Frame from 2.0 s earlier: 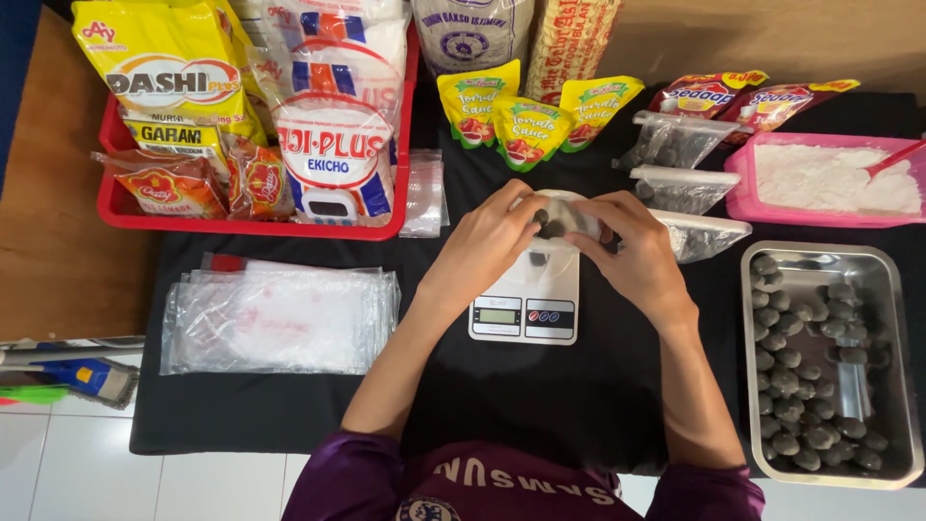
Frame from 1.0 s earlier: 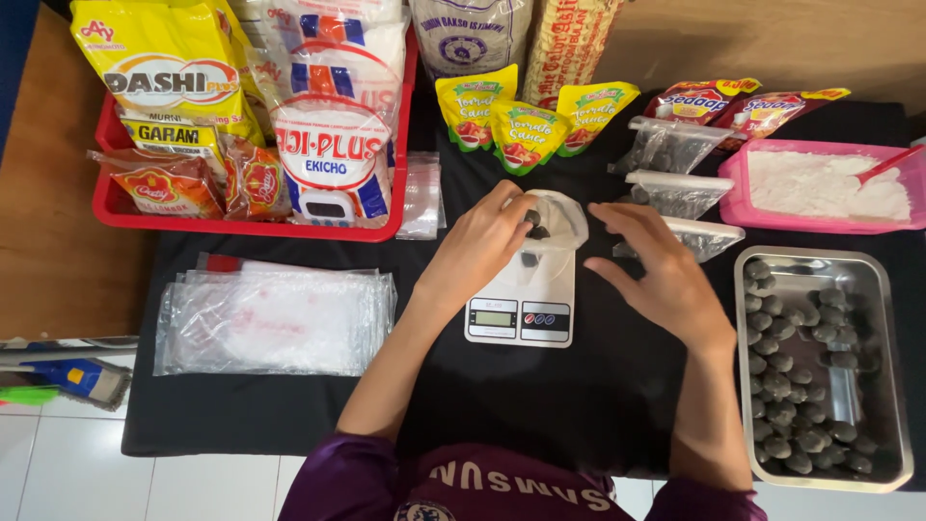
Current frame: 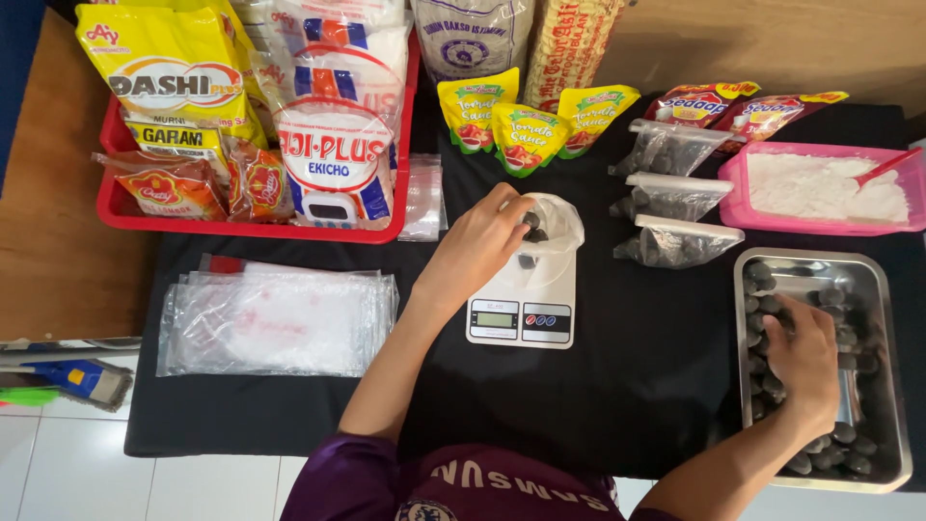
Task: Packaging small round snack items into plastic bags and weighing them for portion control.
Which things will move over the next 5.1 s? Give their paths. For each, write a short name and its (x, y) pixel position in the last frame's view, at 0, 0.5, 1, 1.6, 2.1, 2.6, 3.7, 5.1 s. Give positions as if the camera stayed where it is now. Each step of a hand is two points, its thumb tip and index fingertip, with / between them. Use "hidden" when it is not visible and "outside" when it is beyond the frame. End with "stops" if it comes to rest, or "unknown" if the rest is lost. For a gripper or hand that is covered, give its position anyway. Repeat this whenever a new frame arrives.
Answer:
dark round snack ball: (786, 320) (793, 329) (821, 327) (790, 240) (642, 221) (578, 228) (546, 230) (544, 230)
right hand: (770, 323)/(780, 295) (773, 325)/(784, 312) (808, 327)/(810, 311) (776, 251)/(796, 223) (639, 237)/(636, 207) (576, 240)/(570, 205) (562, 242)/(563, 216) (771, 273)/(799, 244)

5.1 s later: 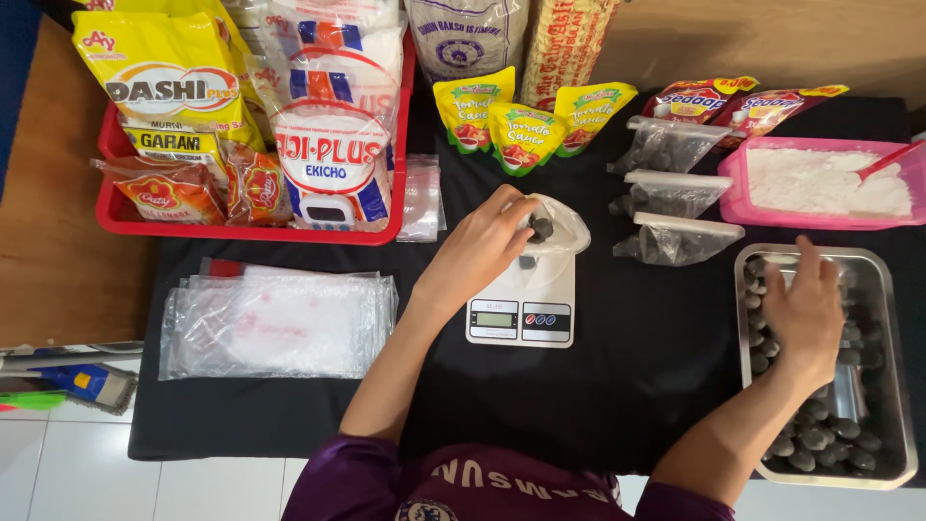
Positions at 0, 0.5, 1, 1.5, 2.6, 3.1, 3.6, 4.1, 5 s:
dark round snack ball: hidden (769, 295) (768, 290) (797, 286) (659, 206) (604, 216) (568, 227) (547, 228) (545, 230)
left hand: (529, 231)/(538, 205) (526, 233)/(534, 209) (525, 231)/(536, 204) (524, 232)/(534, 207) (528, 231)/(535, 205) (531, 232)/(541, 204) (535, 228)/(544, 199) (540, 231)/(551, 203) (520, 237)/(537, 230)
right hand: (772, 268)/(800, 238) (748, 292)/(775, 281) (749, 291)/(773, 284) (781, 287)/(789, 278) (664, 219)/(656, 196) (604, 224)/(604, 201) (565, 236)/(571, 211) (573, 226)/(561, 206) (572, 243)/(566, 206)

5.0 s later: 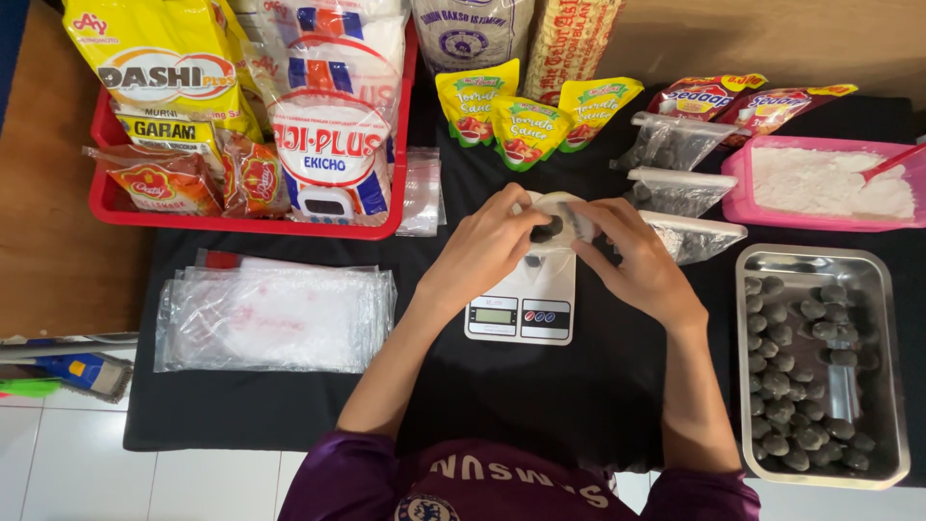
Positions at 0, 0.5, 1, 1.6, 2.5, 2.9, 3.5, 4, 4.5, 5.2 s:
dark round snack ball: hidden hidden (771, 286) (785, 294) (711, 228) (635, 221) (586, 221) (571, 222) (546, 231) hidden
left hand: (522, 233)/(539, 227) (527, 228)/(540, 220) (524, 230)/(544, 215) (525, 231)/(541, 197) (534, 240)/(553, 199) stops
right hand: (575, 241)/(570, 204) (719, 261)/(729, 229) (761, 291)/(773, 278) (763, 292)/(768, 282) (705, 236)/(703, 214) (630, 235)/(630, 205) (585, 238)/(589, 202) (569, 236)/(573, 204) (565, 235)/(569, 201) (647, 240)/(650, 210)

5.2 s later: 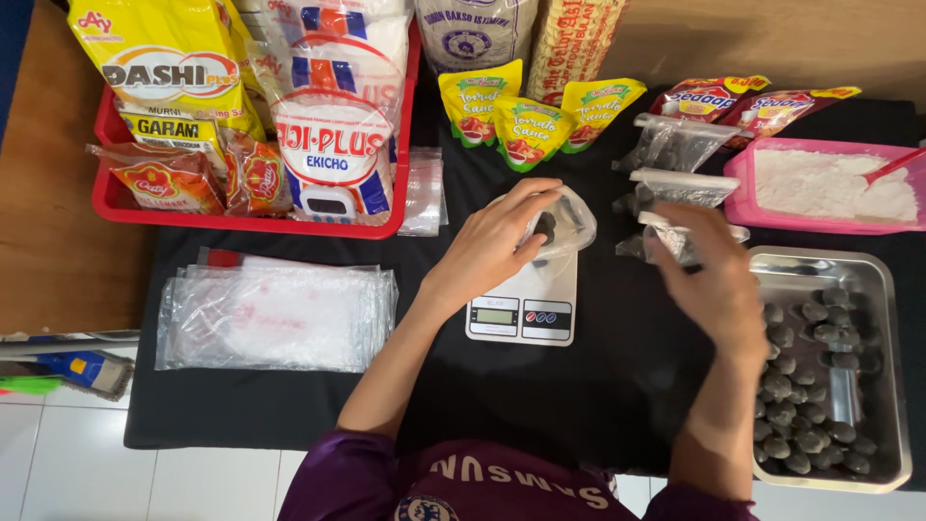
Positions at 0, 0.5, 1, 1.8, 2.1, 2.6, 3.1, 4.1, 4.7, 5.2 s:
dark round snack ball: hidden hidden (760, 289) (741, 231) (705, 221) (665, 217) (639, 218) (586, 221) (557, 221) (550, 225)
right hand: (653, 240)/(656, 209) (763, 293)/(797, 257) (753, 300)/(756, 285) (731, 245)/(747, 217) (701, 233)/(710, 206) (661, 230)/(669, 202) (641, 229)/(645, 199) (588, 230)/(588, 200) (561, 234)/(563, 203) (578, 217)/(569, 194)

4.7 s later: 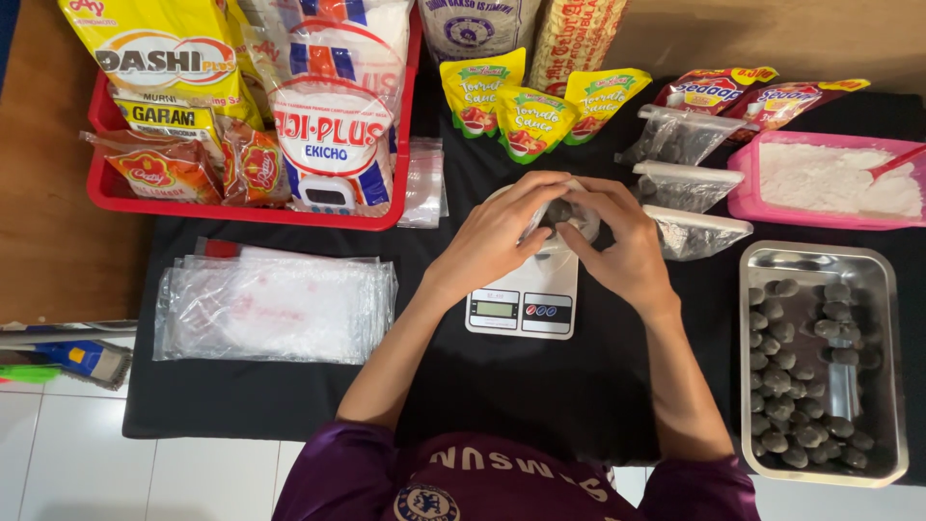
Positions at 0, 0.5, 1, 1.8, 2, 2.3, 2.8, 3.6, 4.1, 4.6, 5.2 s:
left hand: (547, 232)/(570, 188) (546, 226)/(568, 179) (528, 215)/(531, 239) (527, 219)/(534, 185) (513, 215)/(537, 185) (518, 195)/(513, 186) (518, 203)/(532, 208) (516, 204)/(519, 199) (527, 214)/(536, 209) (543, 197)/(528, 196) (526, 193)/(534, 175)
right hand: (562, 226)/(565, 195) (580, 209)/(571, 185) (585, 210)/(583, 190) (575, 219)/(586, 199) (593, 225)/(579, 209) (590, 218)/(577, 214) (614, 205)/(595, 202) (601, 213)/(606, 208) (607, 204)/(605, 205) (598, 194)/(602, 191) (596, 194)/(596, 194)

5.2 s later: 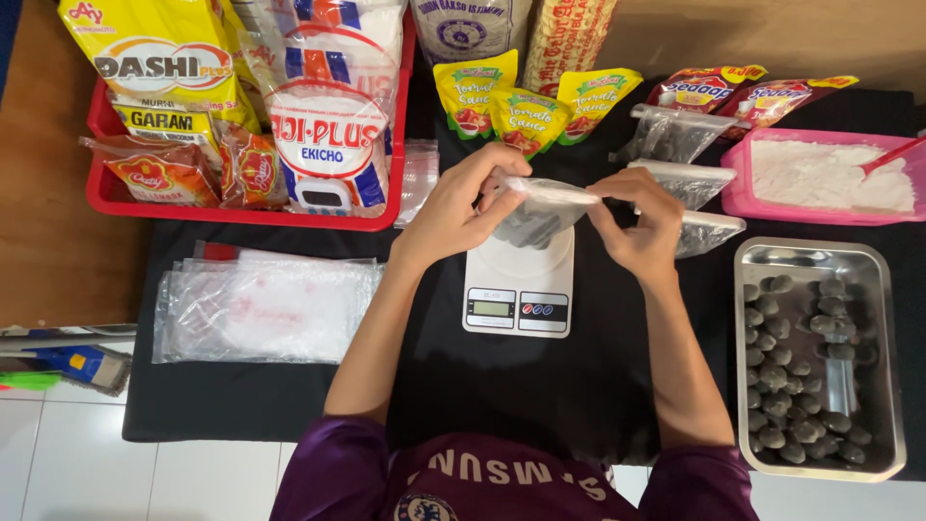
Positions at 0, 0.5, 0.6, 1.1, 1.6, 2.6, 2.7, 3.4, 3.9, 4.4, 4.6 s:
left hand: (518, 191)/(525, 173) (532, 195)/(516, 212) (532, 193)/(503, 212) (541, 183)/(534, 200) (549, 187)/(551, 174) (529, 195)/(503, 202) (521, 218)/(503, 218) (500, 172)/(494, 157) (509, 195)/(515, 180) (519, 182)/(521, 194) (520, 170)/(523, 181)
right hand: (588, 191)/(588, 191) (593, 191)/(587, 219) (582, 192)/(580, 217) (581, 204)/(569, 174) (585, 210)/(574, 212) (592, 202)/(587, 196) (586, 231)/(593, 203) (586, 205)/(593, 191) (598, 196)/(598, 199) (608, 224)/(610, 223) (606, 221)/(603, 223)

